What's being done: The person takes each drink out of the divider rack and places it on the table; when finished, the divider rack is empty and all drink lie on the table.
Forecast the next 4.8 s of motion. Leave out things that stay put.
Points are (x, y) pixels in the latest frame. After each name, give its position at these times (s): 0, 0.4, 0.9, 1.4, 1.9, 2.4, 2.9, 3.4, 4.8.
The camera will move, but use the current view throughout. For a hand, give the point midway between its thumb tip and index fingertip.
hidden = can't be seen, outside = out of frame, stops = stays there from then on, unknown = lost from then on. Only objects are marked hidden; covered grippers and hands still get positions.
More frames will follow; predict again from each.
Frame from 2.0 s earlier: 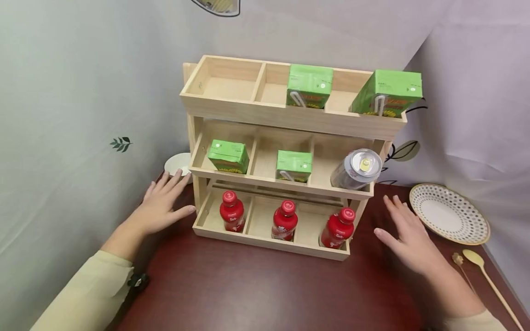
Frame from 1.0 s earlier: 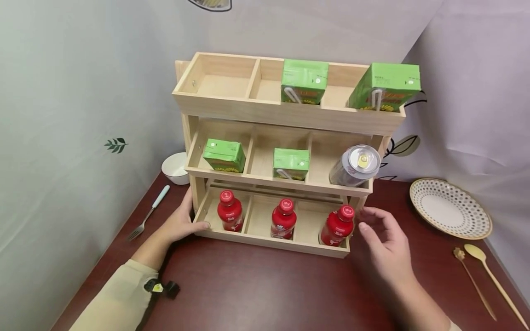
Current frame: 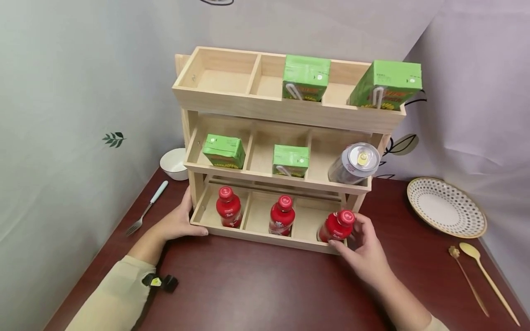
red drink bottle: (337, 228) (339, 226) (343, 226) (368, 230) (378, 231) (378, 226) (381, 215) (382, 207) (382, 181)
right hand: (338, 232) (338, 230) (343, 229) (373, 231) (385, 230) (383, 226) (383, 216) (385, 208) (378, 180)

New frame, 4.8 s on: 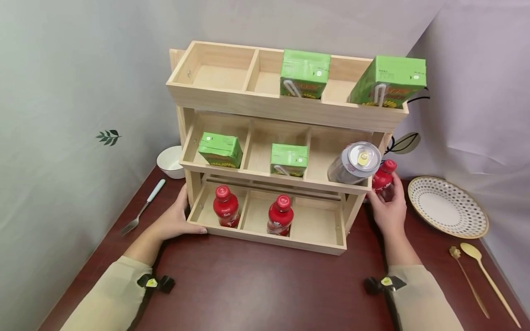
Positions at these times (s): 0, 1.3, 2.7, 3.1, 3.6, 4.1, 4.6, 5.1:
red drink bottle: (383, 180) (381, 170) stops
right hand: (378, 180) (377, 172) (384, 177) (411, 169) (421, 160) (411, 177) (354, 195) (302, 211)

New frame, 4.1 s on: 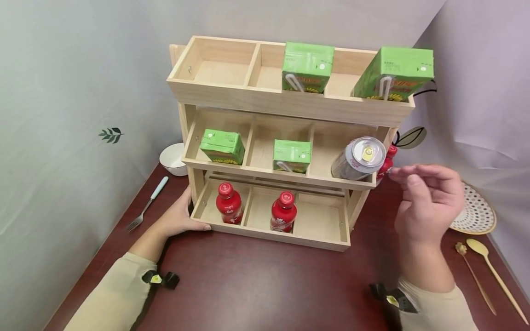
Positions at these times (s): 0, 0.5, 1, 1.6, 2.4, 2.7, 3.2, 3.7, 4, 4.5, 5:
red drink bottle: (283, 212) (283, 212) (283, 212) (283, 212) (284, 211) (284, 211) (285, 213) (292, 215) (299, 221) (316, 228) (339, 235)
right hand: (417, 172) (358, 192) (305, 208) (285, 213) (280, 216) (280, 217) (283, 217) (292, 219) (298, 225) (317, 233) (342, 240)

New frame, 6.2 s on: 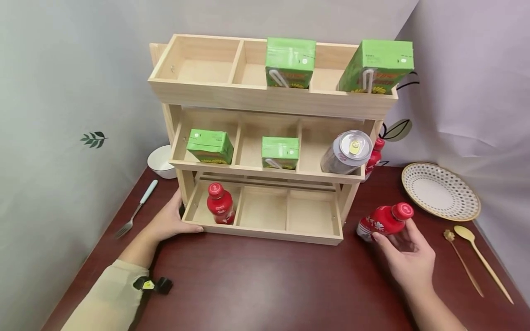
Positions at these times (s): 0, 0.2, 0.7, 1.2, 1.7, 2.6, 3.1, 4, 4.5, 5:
red drink bottle: (384, 222) (384, 220) (387, 217) (393, 206) (395, 194) (396, 183) (395, 177) (395, 165) stops
right hand: (387, 228) (388, 226) (389, 221) (393, 209) (396, 196) (399, 186) (398, 178) (398, 167) stops

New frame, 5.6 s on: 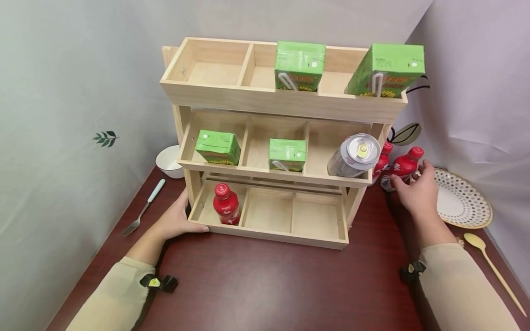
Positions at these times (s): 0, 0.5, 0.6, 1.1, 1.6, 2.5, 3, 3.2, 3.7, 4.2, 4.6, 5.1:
right hand: (411, 167) (416, 169) (413, 170) (388, 181) (375, 196) (344, 215) (327, 215) (319, 215) (303, 217) (285, 218) (275, 217) (257, 221)

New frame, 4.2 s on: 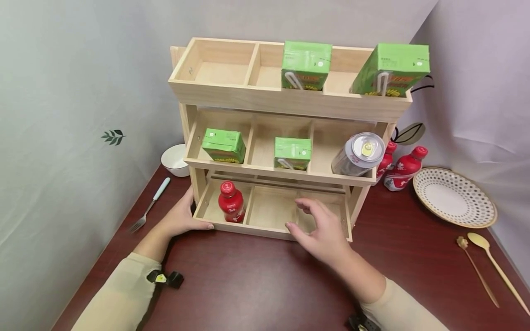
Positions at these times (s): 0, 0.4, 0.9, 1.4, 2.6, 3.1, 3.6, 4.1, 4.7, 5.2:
red drink bottle: (231, 202) (231, 202) (231, 202) (231, 202) (232, 202) (234, 204) (235, 205) (241, 206) (247, 219) (266, 223)
right hand: (289, 216) (279, 215) (262, 219) (245, 220) (223, 203) (225, 205) (227, 206) (233, 207) (243, 221) (262, 224)

